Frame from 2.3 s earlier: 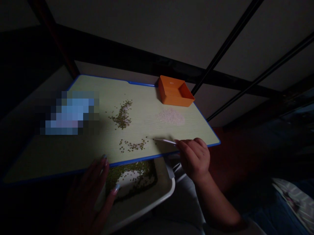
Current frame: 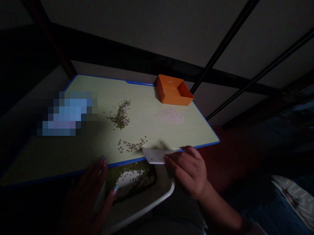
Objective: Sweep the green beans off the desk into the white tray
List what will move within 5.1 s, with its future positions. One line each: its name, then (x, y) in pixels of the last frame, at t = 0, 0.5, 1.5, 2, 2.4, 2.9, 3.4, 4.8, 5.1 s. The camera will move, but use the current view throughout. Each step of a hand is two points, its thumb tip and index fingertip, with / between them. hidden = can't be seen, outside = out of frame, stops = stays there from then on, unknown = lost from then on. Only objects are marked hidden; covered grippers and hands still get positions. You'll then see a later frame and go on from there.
white plastic scraper: (160, 156) (162, 147) (157, 138) (160, 125) (146, 140) (159, 140) (140, 144) (168, 144) (167, 150)
right hand: (172, 167)/(163, 163) (174, 158)/(167, 154) (167, 146)/(161, 144) (166, 129)/(162, 130) (155, 146)/(149, 145) (171, 144)/(164, 142) (152, 144)/(145, 144) (181, 144)/(174, 141) (180, 149)/(174, 146)

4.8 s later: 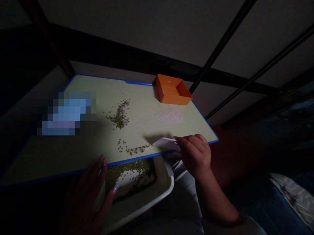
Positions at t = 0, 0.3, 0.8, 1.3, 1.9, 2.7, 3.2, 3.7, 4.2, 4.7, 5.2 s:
white plastic scraper: (167, 143) (166, 149) (166, 152) (166, 149) (165, 147) (161, 145) (160, 138) (164, 140) (164, 142) (162, 142) (153, 142)
right hand: (180, 143)/(173, 140) (179, 148)/(172, 145) (176, 153)/(170, 150) (178, 154)/(172, 150) (176, 151)/(171, 149) (173, 143)/(166, 145) (170, 130)/(164, 134) (174, 133)/(168, 137) (175, 134)/(168, 139) (171, 134)/(165, 135) (163, 133)/(156, 134)

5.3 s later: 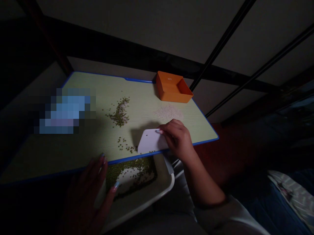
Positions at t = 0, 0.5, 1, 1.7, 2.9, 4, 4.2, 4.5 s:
white plastic scraper: (153, 140) (148, 140) (146, 142) (168, 154) (159, 137) (161, 147) (160, 157) (154, 160)
right hand: (162, 130)/(155, 133) (155, 127)/(150, 130) (152, 128)/(148, 132) (184, 157)/(176, 156) (166, 147)/(158, 143) (174, 158)/(165, 154) (176, 169)/(167, 165) (164, 171)/(157, 171)

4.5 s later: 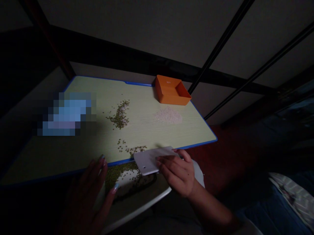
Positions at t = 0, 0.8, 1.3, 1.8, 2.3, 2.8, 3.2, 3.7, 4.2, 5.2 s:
white plastic scraper: (153, 161) (145, 139) (160, 146) (176, 139) (169, 146) (170, 150) (171, 151) (170, 149) (165, 128) (169, 146)
right hand: (163, 171)/(156, 172) (156, 143)/(150, 143) (170, 154)/(164, 155) (188, 143)/(182, 141) (180, 151)/(172, 148) (181, 154)/(175, 153) (182, 155)/(176, 153) (181, 156)/(174, 153) (174, 133)/(170, 132) (182, 148)/(176, 148)

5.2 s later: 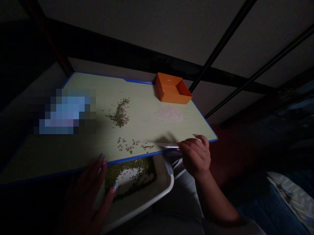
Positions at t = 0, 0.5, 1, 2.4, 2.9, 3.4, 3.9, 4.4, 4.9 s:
white plastic scraper: (170, 146) (169, 152) (170, 153) (166, 149) (163, 149) (160, 143) (155, 143) (149, 140) (153, 142)
right hand: (183, 147)/(177, 148) (183, 153)/(176, 154) (184, 154)/(177, 156) (178, 149)/(173, 150) (174, 149)/(169, 150) (173, 145)/(167, 144) (167, 142)/(161, 142) (160, 130)/(154, 132) (165, 133)/(158, 135)

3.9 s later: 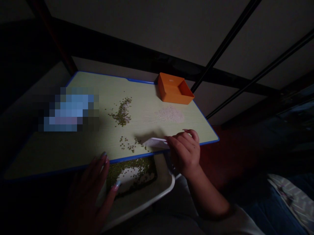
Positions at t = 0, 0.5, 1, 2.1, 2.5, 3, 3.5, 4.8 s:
white plastic scraper: (158, 142) (152, 139) (155, 141) (161, 142) (150, 144) (168, 141) (171, 146) (168, 151)
right hand: (169, 142)/(163, 141) (162, 130)/(156, 131) (167, 133)/(160, 134) (172, 134)/(167, 136) (160, 133)/(154, 135) (183, 139)/(179, 141) (183, 147)/(179, 148) (180, 158)/(173, 155)

